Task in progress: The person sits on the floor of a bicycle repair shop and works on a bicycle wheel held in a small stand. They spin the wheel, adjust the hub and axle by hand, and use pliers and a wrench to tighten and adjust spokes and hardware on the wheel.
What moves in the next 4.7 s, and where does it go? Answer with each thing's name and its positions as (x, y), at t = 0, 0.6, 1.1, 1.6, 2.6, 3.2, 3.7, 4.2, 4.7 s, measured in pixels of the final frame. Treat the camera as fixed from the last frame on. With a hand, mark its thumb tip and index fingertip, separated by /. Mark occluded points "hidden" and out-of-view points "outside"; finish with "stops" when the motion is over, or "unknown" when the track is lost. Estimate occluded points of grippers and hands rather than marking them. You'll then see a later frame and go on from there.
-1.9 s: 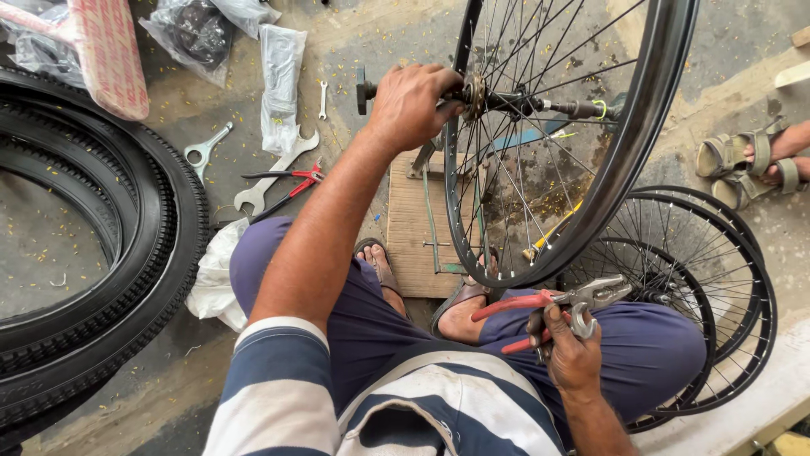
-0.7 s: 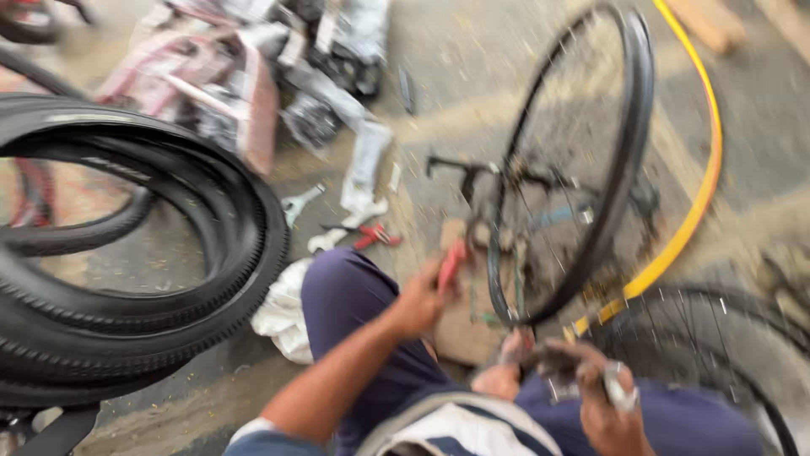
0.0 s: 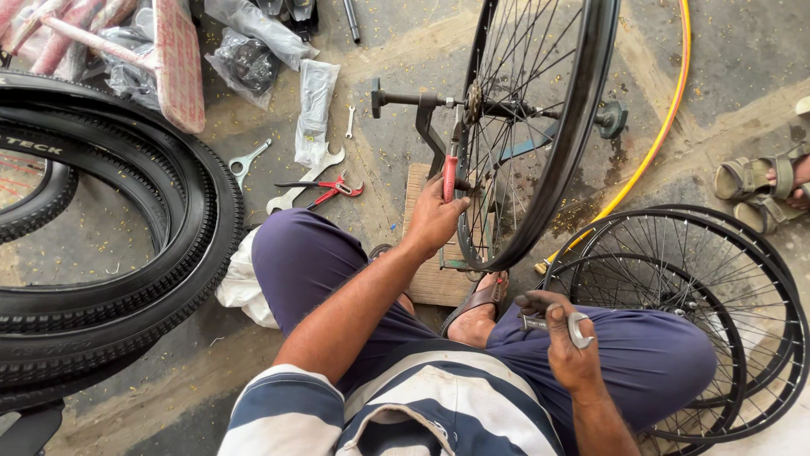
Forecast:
red-handled combination pliers: (451, 165) (453, 150) (440, 158) (437, 163) (449, 162) (448, 163) (418, 203) (433, 207) (433, 209)
silver open-ended wrench: (573, 329) (559, 324) (563, 211) (543, 157) (534, 122) (605, 141) (541, 234) (542, 271) (506, 294)
left hand: (466, 202)/(465, 189) (468, 188)/(463, 176) (456, 196)/(440, 167) (451, 203)/(439, 166) (461, 203)/(441, 159) (459, 202)/(453, 168) (439, 228)/(432, 213) (449, 233)/(445, 209) (449, 235)/(444, 208)
right hand: (553, 306)/(529, 296) (538, 302)/(524, 299) (555, 207)/(556, 189) (534, 151)/(539, 135) (538, 122)/(534, 131) (583, 99)/(566, 100) (532, 219)/(513, 211) (515, 268)/(519, 256) (487, 280)/(496, 271)

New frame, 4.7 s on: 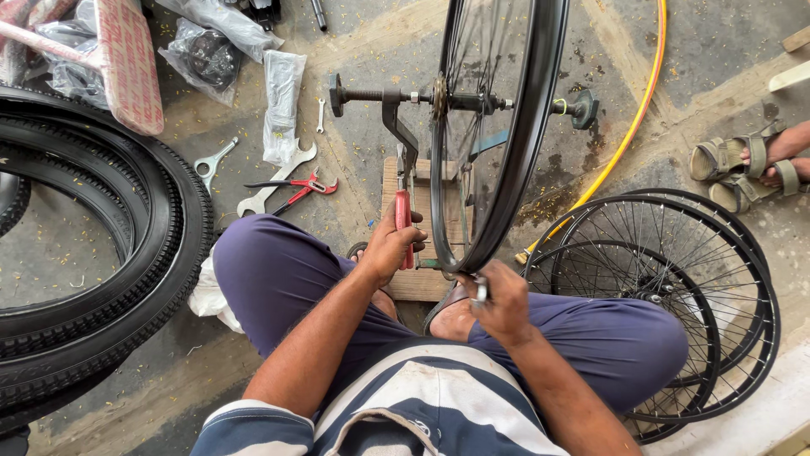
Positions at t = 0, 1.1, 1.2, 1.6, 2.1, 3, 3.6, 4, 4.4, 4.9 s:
black spoked bicycle wheel with sprocket: (496, 105) (495, 105) (495, 105) (492, 108) (480, 107) (480, 107) (480, 107) (490, 105) (494, 109) (490, 112)
red-handled combination pliers: (404, 206) (420, 153) (420, 148) (416, 152) (408, 151) (408, 155) (412, 157) (414, 172) (401, 193) (401, 299)
silver open-ended wrench: (480, 291) (489, 294) (487, 294) (490, 289) (514, 250) (528, 145) (539, 103) (540, 127) (495, 266) (534, 327)
left hand: (421, 232)/(416, 204) (435, 196)/(418, 175) (433, 191)/(416, 169) (427, 191)/(413, 166) (420, 194)/(415, 164) (423, 200)/(417, 167) (423, 197)/(421, 168) (428, 215)/(428, 185) (422, 226)/(416, 203) (431, 305)/(421, 277)
right hand: (460, 278)/(469, 269) (474, 285)/(480, 274) (474, 283)/(479, 275) (477, 279)/(479, 273) (493, 237)/(495, 231) (514, 115)/(516, 109) (512, 92)/(513, 112) (521, 112)/(506, 94) (484, 257)/(477, 239) (492, 319)/(501, 275)

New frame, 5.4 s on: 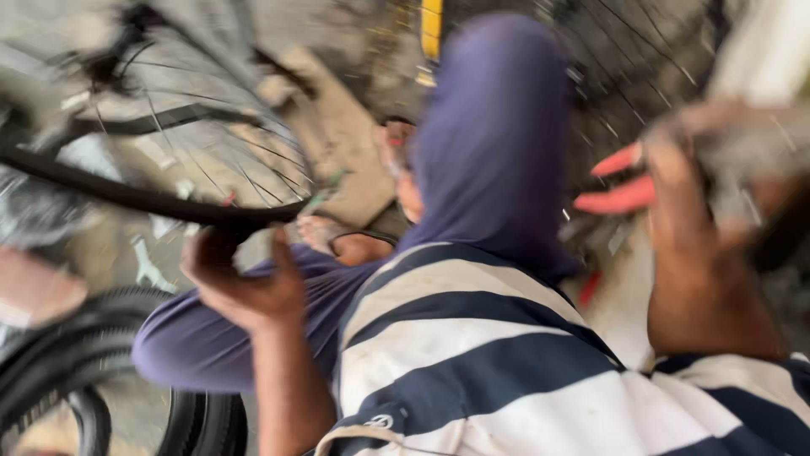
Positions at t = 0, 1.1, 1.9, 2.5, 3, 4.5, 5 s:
black spoked bicycle wheel with sprocket: (152, 114) (218, 175) (293, 123) (287, 95) (336, 55) outside outside
red-handled combination pliers: (626, 180) (516, 264) hidden hidden hidden hidden hidden
small round metal spoke key: hidden hidden hidden (700, 20) hidden (358, 101) (360, 108)
left hand: (284, 224)/(233, 228) (261, 214)/(245, 216) (248, 97)/(237, 86) (348, 190)/(324, 177) (351, 186)/(328, 170) (291, 108)/(261, 95) (288, 112)/(287, 105)
right hand: (634, 152)/(657, 131) (550, 226)/(554, 227) (539, 185)/(547, 187) (712, 12)/(696, 5) (383, 23)/(379, 15) (353, 105)/(343, 94) (354, 110)/(344, 99)

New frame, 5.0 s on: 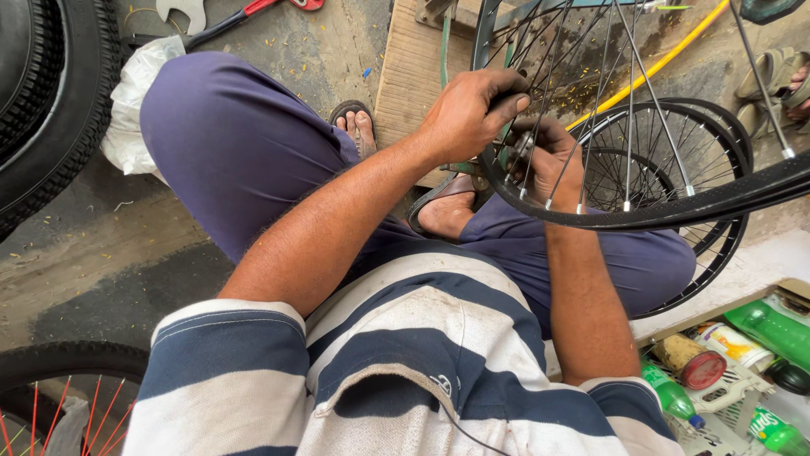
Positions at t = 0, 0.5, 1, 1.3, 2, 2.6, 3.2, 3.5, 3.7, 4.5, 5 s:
black spoked bicycle wheel with sprocket: (633, 101) (633, 105) (636, 96) (645, 79) (659, 88) (635, 105) (652, 94) (633, 96) (639, 106) (633, 100) (633, 92)
small round metal spoke key: (523, 146) (505, 139) (508, 148) (509, 146) (509, 141) (496, 152) (513, 161) (504, 150) (536, 184) (496, 148) (489, 128)
left hand: (524, 102)/(521, 91) (524, 103)/(522, 90) (508, 165)/(505, 137) (509, 138)/(498, 111) (507, 150)/(517, 126) (509, 162)/(491, 138) (523, 185)/(529, 147) (524, 165)/(509, 128) (521, 182)/(551, 165) (500, 165)/(503, 132) (504, 137)/(492, 107)
right hand: (519, 142)/(520, 125) (510, 149)/(513, 127) (502, 190)/(517, 167) (493, 186)/(508, 176) (522, 204)/(532, 192) (536, 212)/(545, 199) (541, 217)/(560, 208) (499, 194)/(508, 185) (531, 211)/(544, 199) (524, 200)/(537, 196) (512, 191)/(520, 185)

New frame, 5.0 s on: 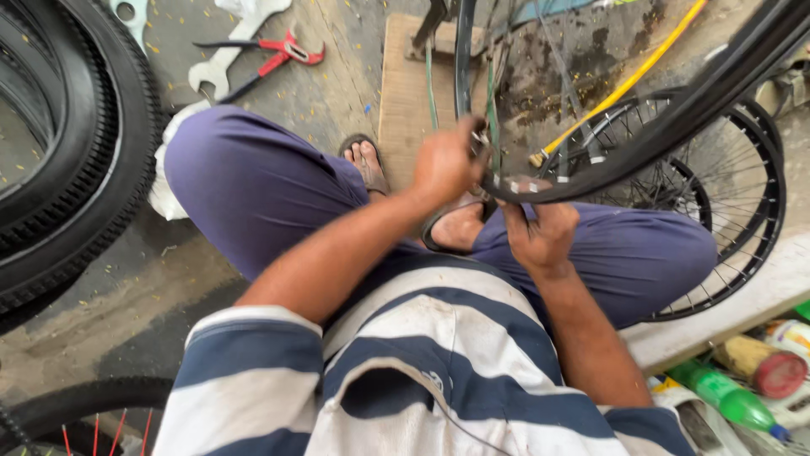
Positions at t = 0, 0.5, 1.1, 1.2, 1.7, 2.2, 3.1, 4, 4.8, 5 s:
black spoked bicycle wheel with sprocket: (601, 82) (609, 72) (594, 92) (592, 91) (595, 95) (608, 17) outside outside (560, 79) (531, 100)
small round metal spoke key: (480, 139) (485, 157) (475, 149) (479, 151) (486, 166) (480, 143) (484, 162) (461, 136) hidden hidden
left hand: (495, 146)/(480, 120) (483, 167)/(482, 145) (465, 154)/(492, 140) (465, 158)/(497, 142) (473, 167)/(504, 151) (492, 160)/(484, 127) (464, 156)/(489, 144) (464, 148)/(470, 128) (567, 172)/(560, 132) (503, 208)/(513, 173)
right hand: (504, 192)/(511, 185) (511, 199)/(522, 186) (549, 205)/(571, 179) (550, 207)/(574, 180) (545, 200)/(555, 182) (527, 195)/(535, 181) (547, 177)/(562, 168) (532, 132)/(517, 120) (493, 104)/(490, 93) (539, 117)/(535, 110)

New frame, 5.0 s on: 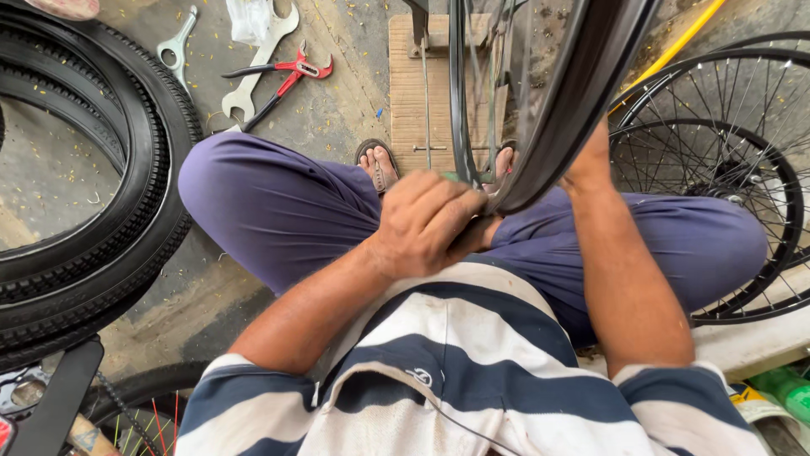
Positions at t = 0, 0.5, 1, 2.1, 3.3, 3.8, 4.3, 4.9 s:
black spoked bicycle wheel with sprocket: (538, 89) (552, 100) (554, 103) (556, 103) (588, 48) (594, 15) (571, 14) (559, 61)
small round metal spoke key: hidden hidden hidden hidden hidden (479, 130) (489, 161) (479, 147)
left hand: (483, 215)/(484, 181) (458, 209)/(459, 177) (459, 207)/(460, 177) (458, 204)/(465, 172) (492, 114)/(474, 81) (491, 142)/(479, 119) (490, 183)/(512, 154) (481, 160)/(489, 128)
right hand: (548, 106)/(544, 99) (502, 145)/(498, 141) (499, 144)/(494, 146) (499, 139)/(496, 146) (487, 151)/(487, 129) (484, 179)/(492, 169) (494, 198)/(503, 180) (503, 198)/(514, 185)

